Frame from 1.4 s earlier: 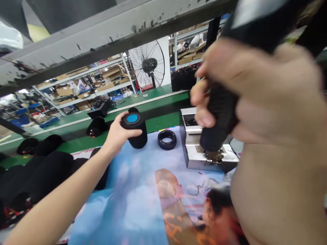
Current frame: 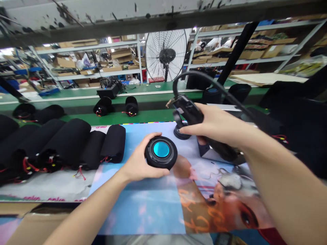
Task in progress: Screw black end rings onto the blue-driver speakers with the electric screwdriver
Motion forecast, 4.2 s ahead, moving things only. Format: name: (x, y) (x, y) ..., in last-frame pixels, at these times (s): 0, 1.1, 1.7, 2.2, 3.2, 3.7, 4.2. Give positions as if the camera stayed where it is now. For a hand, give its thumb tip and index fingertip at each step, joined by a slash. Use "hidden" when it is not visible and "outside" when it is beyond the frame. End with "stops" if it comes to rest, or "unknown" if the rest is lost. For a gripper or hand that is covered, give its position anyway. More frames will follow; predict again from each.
black electric screwdriver: (204, 129) (183, 147) (189, 146) (191, 149) (183, 156) (228, 138) outside
black speaker with blue driver: (161, 153) (159, 159) (161, 157) (161, 158) (159, 160) (162, 162) (208, 154)
black end ring: (182, 131) (161, 153) (163, 154) (164, 156) (162, 158) (163, 160) (197, 153)
left hand: (172, 175)/(160, 134) (174, 179)/(152, 136) (176, 178)/(155, 140) (175, 180)/(155, 140) (176, 184)/(158, 140) (178, 177)/(158, 141) (224, 170)/(205, 136)
right hand: (181, 131)/(182, 121) (167, 166)/(169, 145) (169, 164)/(169, 137) (170, 165)/(172, 140) (173, 166)/(167, 147) (195, 140)/(197, 130) outside/(308, 95)

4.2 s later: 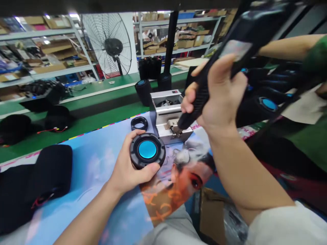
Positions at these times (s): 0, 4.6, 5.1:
black speaker with blue driver: (147, 152) (152, 152) (152, 160)
black end ring: (147, 150) (152, 148) (153, 156)
left hand: (161, 164)/(144, 134) (166, 172)/(152, 130) (171, 175)/(156, 130)

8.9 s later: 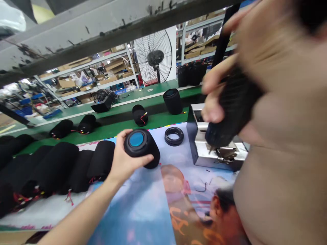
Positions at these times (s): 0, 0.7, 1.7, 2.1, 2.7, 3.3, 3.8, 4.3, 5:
black electric screwdriver: (240, 95) (180, 141) (156, 159) (172, 152) (164, 168) (171, 165) (171, 184) outside outside
black speaker with blue driver: (142, 147) (139, 174) (145, 186) (144, 192) (141, 195) (143, 196) (141, 204) (172, 180) (198, 169)
black end ring: (174, 135) (169, 138) (148, 177) (152, 170) (151, 185) (153, 187) (152, 196) (171, 173) (194, 165)
left hand: (154, 154)/(132, 133) (155, 198)/(143, 146) (171, 206)/(154, 163) (161, 204)/(153, 158) (156, 226)/(156, 164) (161, 227)/(151, 163) outside/(154, 163) (190, 193)/(166, 152) (215, 184)/(187, 145)
right hand: (213, 30)/(224, 53) (165, 138)/(172, 131) (159, 200)/(146, 165) (158, 195)/(158, 154) (158, 207)/(151, 166) (154, 207)/(163, 160) (156, 213)/(158, 176) outside unknown

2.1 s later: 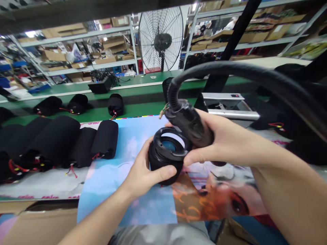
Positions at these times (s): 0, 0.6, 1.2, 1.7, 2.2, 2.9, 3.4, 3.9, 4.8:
black electric screwdriver: (193, 127) (180, 143) (188, 141) (187, 157) outside outside hidden hidden hidden
black speaker with blue driver: (166, 160) (165, 162) (167, 163) (166, 169) (184, 151) (205, 145) stops
black end ring: (171, 144) (167, 157) (169, 159) (168, 166) (182, 149) (201, 143) stops
left hand: (179, 172)/(166, 136) (178, 187)/(169, 142) (179, 189)/(165, 140) (192, 218)/(168, 140) (203, 165)/(179, 131) (225, 158)/(201, 127) (225, 162)/(202, 128) (223, 161)/(202, 128) (225, 160)/(199, 126)
right hand: (179, 163)/(174, 131) (174, 175)/(165, 142) (173, 174)/(176, 138) (173, 179)/(171, 152) outside unknown

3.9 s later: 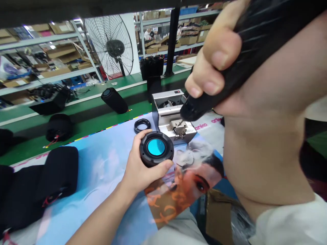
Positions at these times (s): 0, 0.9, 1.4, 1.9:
black electric screwdriver: (248, 51) (255, 68) (216, 62) (193, 66)

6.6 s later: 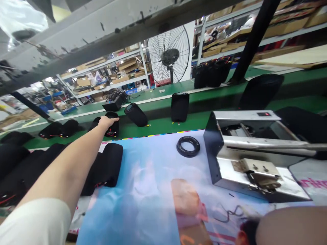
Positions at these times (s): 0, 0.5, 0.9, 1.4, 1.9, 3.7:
black electric screwdriver: hidden hidden hidden (189, 147) (187, 141) hidden
black speaker with blue driver: (136, 114) (135, 112) (158, 171) (164, 178) (164, 183) (187, 204)
left hand: (115, 110)/(111, 110) (140, 111)/(129, 99) (160, 196)/(162, 154) (174, 219)/(160, 161) (158, 223)/(156, 159) outside/(163, 172)

